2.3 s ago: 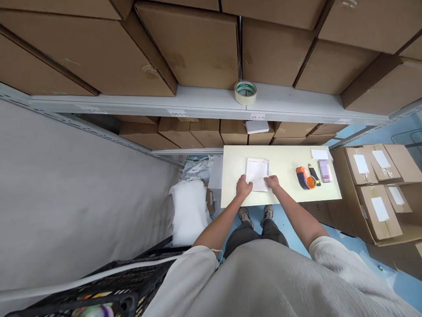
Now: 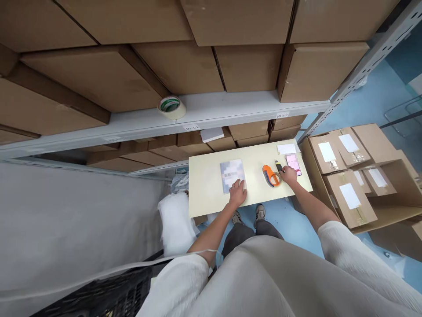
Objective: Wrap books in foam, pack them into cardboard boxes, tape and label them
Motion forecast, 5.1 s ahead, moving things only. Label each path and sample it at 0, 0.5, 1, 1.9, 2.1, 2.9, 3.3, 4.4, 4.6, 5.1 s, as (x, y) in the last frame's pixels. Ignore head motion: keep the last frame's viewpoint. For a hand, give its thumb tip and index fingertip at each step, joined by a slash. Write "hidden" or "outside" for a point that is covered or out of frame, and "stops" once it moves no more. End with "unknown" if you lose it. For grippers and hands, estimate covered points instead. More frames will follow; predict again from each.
black and yellow utility knife: (280, 169) (279, 164) (251, 166) (203, 179) (203, 176) (207, 203) (207, 202) (248, 157) (247, 127) (242, 102)
left hand: (244, 190)/(244, 181) (244, 189)/(244, 182) (236, 188)/(237, 181) (197, 202)/(201, 194) (195, 205)/(201, 195) (193, 207)/(198, 193) (193, 206)/(198, 193) (231, 186)/(235, 178) stops
right hand: (281, 171)/(282, 171) (280, 169)/(280, 166) (248, 164)/(249, 164) (205, 181)/(206, 182) (204, 178)/(206, 178) (208, 207)/(211, 207) (208, 204)/(212, 207) (249, 156)/(247, 157) (251, 132)/(248, 128) (250, 107)/(245, 102)

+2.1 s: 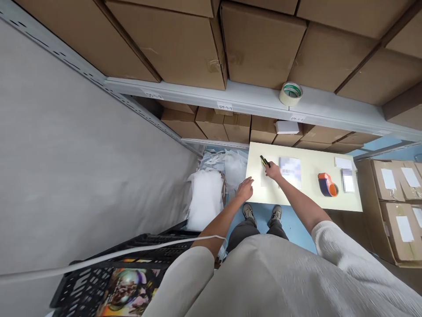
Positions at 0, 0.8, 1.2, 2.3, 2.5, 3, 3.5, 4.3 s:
black and yellow utility knife: (265, 163) (266, 190) (271, 189) (336, 160) (354, 133) (347, 109) (356, 111) (356, 111)
left hand: (250, 187)/(254, 180) (248, 189)/(252, 177) (248, 188)/(252, 177) (287, 180)/(288, 174) stops
right hand: (265, 165)/(266, 166) (266, 193)/(267, 194) (271, 191)/(274, 195) (339, 160)/(329, 159) (359, 139)/(347, 134) (353, 115)/(346, 109) (341, 138)/(334, 135) unknown

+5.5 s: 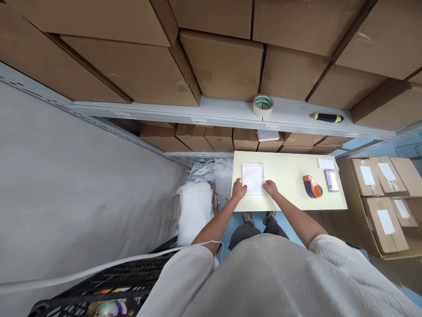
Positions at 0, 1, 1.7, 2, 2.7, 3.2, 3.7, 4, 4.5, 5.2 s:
thin book with pale cover: (253, 179) (245, 166) (245, 167) (251, 167) stops
left hand: (244, 185)/(240, 178) (241, 184)/(241, 175) (246, 184)/(246, 175) (254, 187)/(253, 177) (257, 226)/(252, 214) (226, 316)/(214, 304) outside outside outside outside
right hand: (264, 185)/(263, 183) (254, 173)/(254, 171) (265, 178)/(264, 175) (273, 181)/(270, 178) (266, 209)/(261, 209) (226, 285)/(220, 288) outside outside outside outside

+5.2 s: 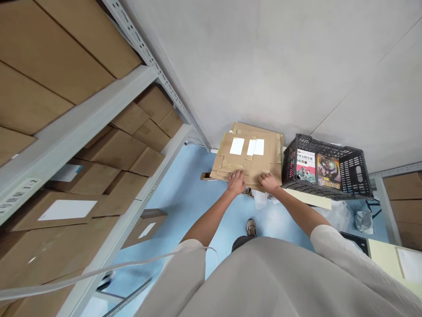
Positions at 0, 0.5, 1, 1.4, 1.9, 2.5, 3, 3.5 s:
cardboard box with two white labels: (259, 157) (262, 151) (282, 152) (299, 155) (340, 176) outside outside (403, 272)
left hand: (243, 182)/(245, 171) (248, 174)/(245, 167) (258, 169)/(255, 163) (280, 173)/(280, 164) (331, 206)/(345, 199) outside outside (397, 247)/(395, 243)
right hand: (262, 184)/(260, 179) (260, 176)/(258, 174) (277, 179)/(271, 174) (303, 187)/(295, 178) (352, 209)/(343, 196) outside outside (407, 312)/(408, 311)

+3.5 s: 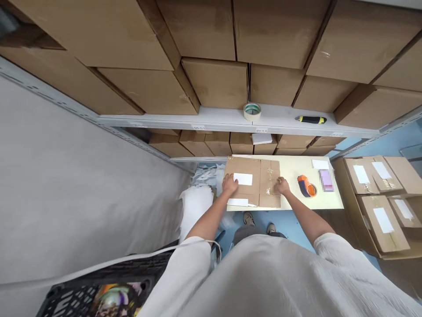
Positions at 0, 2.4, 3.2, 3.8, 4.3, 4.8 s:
cardboard box with two white labels: (253, 182) (282, 168) (281, 168) (281, 169) (278, 174) (278, 178)
left hand: (236, 180)/(234, 175) (262, 167)/(261, 160) (263, 160)/(260, 156) (265, 160)/(264, 154) (265, 166)/(264, 157) (281, 180)/(282, 171)
right hand: (277, 184)/(277, 178) (311, 156)/(306, 151) (310, 160)/(306, 152) (306, 160)/(307, 162) (299, 170)/(300, 164) (296, 172)/(295, 165)

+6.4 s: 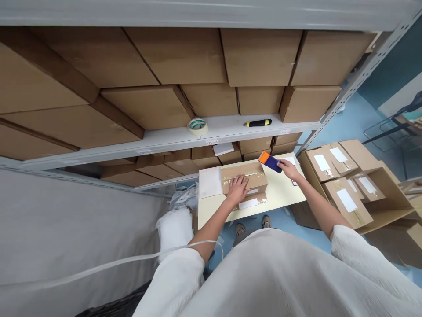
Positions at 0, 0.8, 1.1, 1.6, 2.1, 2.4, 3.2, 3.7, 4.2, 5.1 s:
orange and blue tape dispenser: (270, 162) (253, 169) (254, 168) (245, 172) (235, 176) (239, 175) (235, 176) (236, 175) (235, 176) (245, 175)
left hand: (248, 189)/(249, 179) (235, 172)/(237, 169) (248, 163)/(241, 162) (236, 170)/(227, 165) (222, 177)/(211, 172) (207, 181)/(196, 178) (209, 182)/(202, 180) (219, 181)/(213, 181) (221, 181)/(216, 178) (249, 181)/(247, 167)
right hand: (277, 164)/(274, 164) (258, 161)/(258, 166) (260, 161)/(262, 166) (255, 164)/(257, 169) (246, 168)/(249, 172) (250, 165)/(252, 170) (247, 166)/(250, 171) (249, 165)/(250, 170) (248, 166)/(250, 170) (246, 172)/(247, 169)

